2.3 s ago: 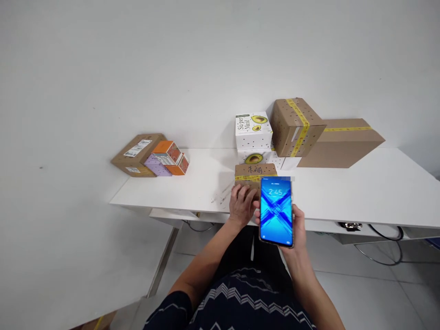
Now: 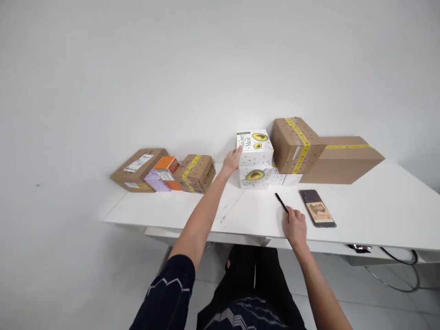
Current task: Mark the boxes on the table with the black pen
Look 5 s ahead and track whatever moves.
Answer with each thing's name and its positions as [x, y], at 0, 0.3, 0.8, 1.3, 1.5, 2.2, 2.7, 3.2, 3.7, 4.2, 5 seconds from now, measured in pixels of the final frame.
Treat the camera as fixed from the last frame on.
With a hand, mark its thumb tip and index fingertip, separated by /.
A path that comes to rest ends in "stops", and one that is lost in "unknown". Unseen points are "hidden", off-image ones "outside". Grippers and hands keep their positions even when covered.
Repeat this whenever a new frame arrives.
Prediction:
small white Super Meal avocado box: [254, 147] [252, 148] [220, 173] [235, 214] [251, 217] [260, 215] [260, 207] [260, 207] [259, 203] stops
black pen: [283, 204] [283, 204] [283, 205] [285, 208] [291, 210] [292, 210] [291, 209] [280, 208] [279, 203] [279, 205] [285, 200]
left hand: [243, 146]/[241, 150] [239, 149]/[238, 151] [204, 186]/[206, 182] [217, 228]/[214, 217] [235, 227]/[230, 217] [245, 223]/[241, 216] [247, 214]/[237, 204] [250, 222]/[242, 207] [249, 221]/[241, 202] stops
right hand: [288, 213]/[287, 207] [289, 214]/[288, 207] [286, 212]/[289, 206] [290, 216]/[290, 212] [297, 220]/[296, 218] [299, 220]/[297, 217] [296, 218]/[294, 214] [278, 215]/[277, 213] [276, 211]/[278, 209] [277, 212]/[279, 211] [290, 208]/[289, 203]

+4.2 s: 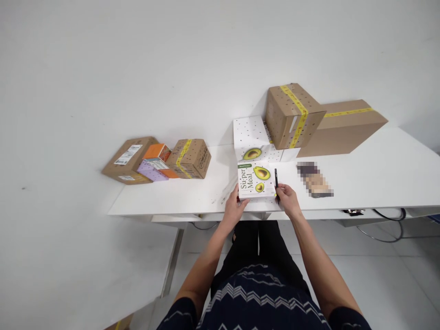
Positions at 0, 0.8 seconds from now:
black pen: [276, 182] [283, 176]
right hand: [275, 188]/[276, 187] [288, 183]/[286, 179]

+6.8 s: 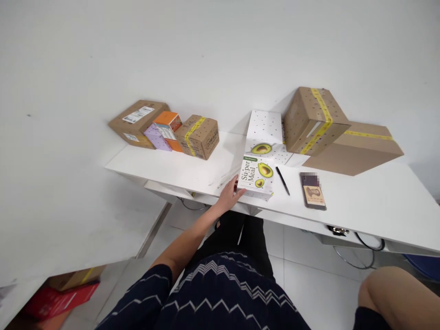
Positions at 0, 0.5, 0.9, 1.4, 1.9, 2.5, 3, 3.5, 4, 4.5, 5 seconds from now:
small white Super Meal avocado box: [256, 176] [256, 176] [256, 176] [258, 175] [258, 173] [259, 171] [259, 167] [262, 160] [259, 171] [262, 179] [262, 178]
left hand: [245, 189]/[238, 175] [245, 188]/[238, 175] [244, 188]/[238, 175] [242, 184]/[241, 175] [240, 188]/[240, 176] [243, 185]/[240, 173] [244, 180]/[241, 171] [245, 174]/[243, 167] [240, 183]/[238, 175] [240, 187]/[241, 181] [239, 190]/[238, 180]

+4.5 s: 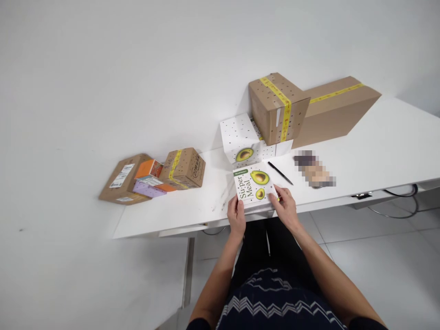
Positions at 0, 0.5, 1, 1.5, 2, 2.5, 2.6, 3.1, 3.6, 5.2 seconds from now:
smartphone with patterned case: [314, 170] [314, 170] [314, 170] [314, 170] [314, 170] [314, 170] [314, 170] [314, 170] [314, 170] [237, 209]
small white Super Meal avocado box: [254, 187] [252, 186] [242, 198] [232, 200] stops
black pen: [280, 172] [277, 170] [309, 169] [272, 172] [276, 168] [273, 169] [274, 169] [297, 165] [272, 174] [264, 179]
left hand: [239, 202]/[239, 195] [240, 206]/[235, 195] [246, 207]/[242, 196] [252, 206]/[250, 196] [265, 203]/[263, 193] [265, 203]/[263, 193] [264, 203]/[263, 193] [264, 203]/[262, 194] [257, 201]/[254, 193] unknown
right hand: [271, 193]/[271, 185] [281, 174]/[283, 175] [295, 171]/[300, 170] [261, 173]/[260, 171] [260, 171]/[261, 174] [259, 172]/[260, 175] [259, 172]/[260, 175] [280, 165]/[278, 169] [276, 175]/[282, 171] [250, 195]/[230, 198]

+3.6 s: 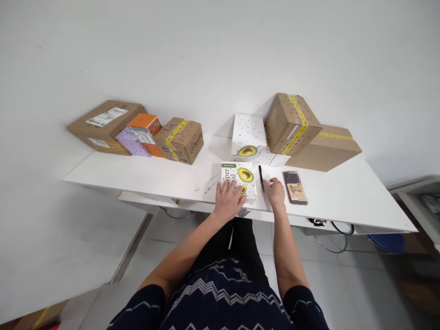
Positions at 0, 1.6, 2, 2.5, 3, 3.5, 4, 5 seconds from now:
smartphone with patterned case: [295, 188] [234, 192] [233, 192] [233, 193] [245, 194] [290, 194] [294, 188] [297, 192]
small white Super Meal avocado box: [239, 181] [239, 181] [239, 181] [239, 181] [239, 181] [238, 183] [210, 177] [211, 142]
right hand: [266, 181]/[271, 180] [245, 186]/[225, 182] [244, 186]/[225, 182] [245, 185]/[225, 181] [259, 187]/[240, 182] [288, 195]/[294, 189] [287, 187]/[292, 183] unknown

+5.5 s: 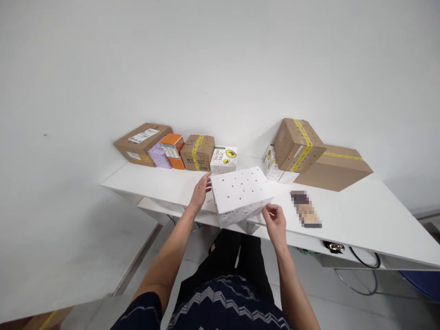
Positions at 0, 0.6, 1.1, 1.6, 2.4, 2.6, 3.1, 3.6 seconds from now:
large white dotted Super Meal avocado box: [241, 193] [244, 199] [249, 195] [251, 196] [248, 193] stops
left hand: [207, 179]/[212, 175] [210, 193]/[220, 190] [220, 194]/[222, 189] [226, 210]/[221, 194] [213, 195]/[218, 187] [215, 201]/[217, 189] [221, 197]/[217, 185] [222, 197]/[217, 185]
right hand: [263, 210]/[264, 207] [276, 210]/[274, 198] [271, 210]/[274, 199] [270, 216]/[271, 205] [263, 215]/[264, 206] [265, 215]/[265, 208] [273, 209]/[272, 200] [270, 204]/[269, 202]

